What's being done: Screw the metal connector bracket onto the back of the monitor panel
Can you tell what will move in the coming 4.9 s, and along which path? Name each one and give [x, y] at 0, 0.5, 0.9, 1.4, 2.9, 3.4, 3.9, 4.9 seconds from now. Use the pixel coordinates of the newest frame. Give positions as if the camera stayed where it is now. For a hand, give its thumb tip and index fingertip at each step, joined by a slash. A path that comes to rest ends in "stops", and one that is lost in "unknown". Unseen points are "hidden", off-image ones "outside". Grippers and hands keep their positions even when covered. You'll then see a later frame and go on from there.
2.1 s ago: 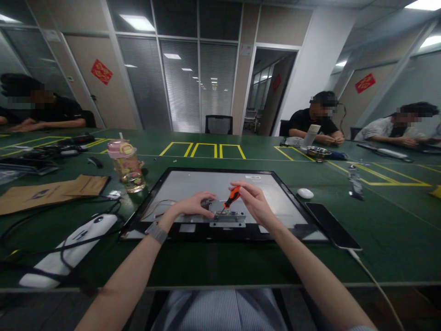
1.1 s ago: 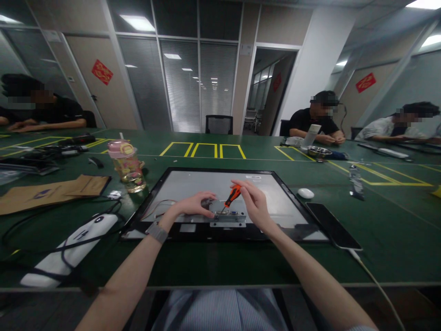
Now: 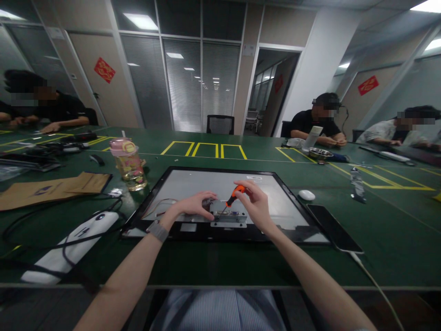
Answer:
right hand: [237, 192]/[234, 183] [236, 193]/[234, 182] [243, 187]/[235, 180] stops

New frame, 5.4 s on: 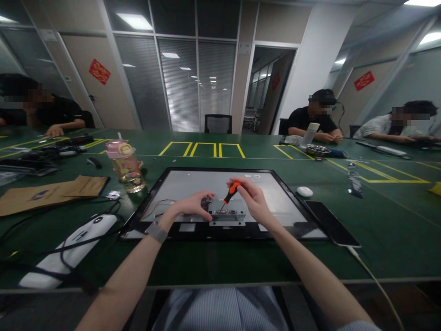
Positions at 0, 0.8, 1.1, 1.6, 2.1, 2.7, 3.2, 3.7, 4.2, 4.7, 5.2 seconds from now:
right hand: [238, 187]/[231, 179] [236, 190]/[232, 175] [230, 197]/[229, 187] [230, 196]/[228, 184] [233, 192]/[232, 185] [231, 195]/[229, 183] [228, 200]/[227, 186] [228, 199]/[227, 186] [229, 197]/[229, 183] [232, 193]/[231, 183] [233, 193]/[231, 184]

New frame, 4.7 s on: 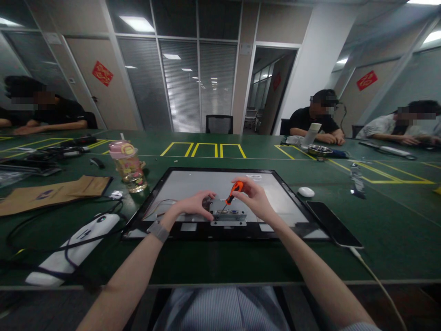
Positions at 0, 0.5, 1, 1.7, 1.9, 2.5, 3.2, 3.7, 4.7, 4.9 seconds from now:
orange and black screwdriver: [231, 196] [231, 197] [229, 195] [229, 195] [230, 195] [229, 196] [245, 185] [243, 191] stops
right hand: [234, 193]/[232, 183] [234, 193]/[232, 184] [236, 195]/[232, 184] [236, 194]/[230, 181] [234, 194]/[230, 183] [233, 196]/[230, 181] [248, 183]/[252, 167] [242, 187]/[242, 176] [242, 188]/[241, 177] [246, 184]/[244, 182]

